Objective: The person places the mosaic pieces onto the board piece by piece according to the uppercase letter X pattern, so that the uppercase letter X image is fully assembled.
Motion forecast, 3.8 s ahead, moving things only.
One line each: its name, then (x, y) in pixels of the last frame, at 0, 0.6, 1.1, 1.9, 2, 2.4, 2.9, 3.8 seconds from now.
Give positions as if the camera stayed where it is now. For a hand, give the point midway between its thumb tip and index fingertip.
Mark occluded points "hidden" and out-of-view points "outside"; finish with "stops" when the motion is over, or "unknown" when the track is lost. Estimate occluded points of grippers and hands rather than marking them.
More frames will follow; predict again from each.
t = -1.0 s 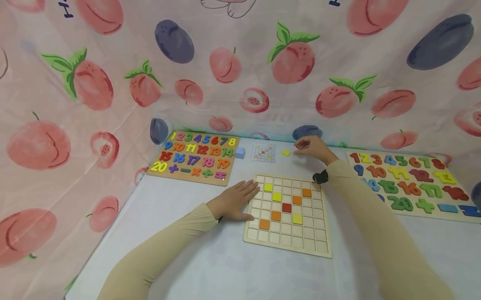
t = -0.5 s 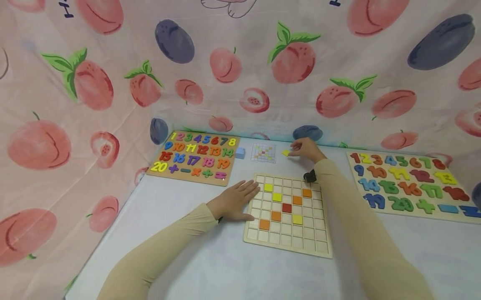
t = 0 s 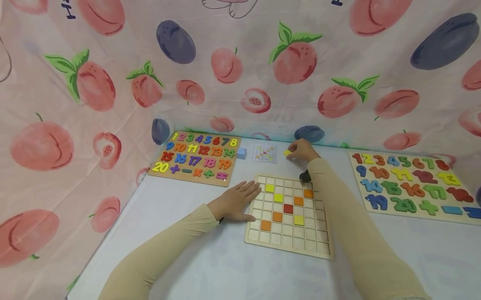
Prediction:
yellow square mosaic tile: (288, 153) (286, 159) (286, 160) (296, 164) (298, 165) (309, 179) (314, 208) hidden
right hand: (289, 154) (287, 159) (289, 160) (299, 165) (301, 165) (311, 180) (317, 210) unknown

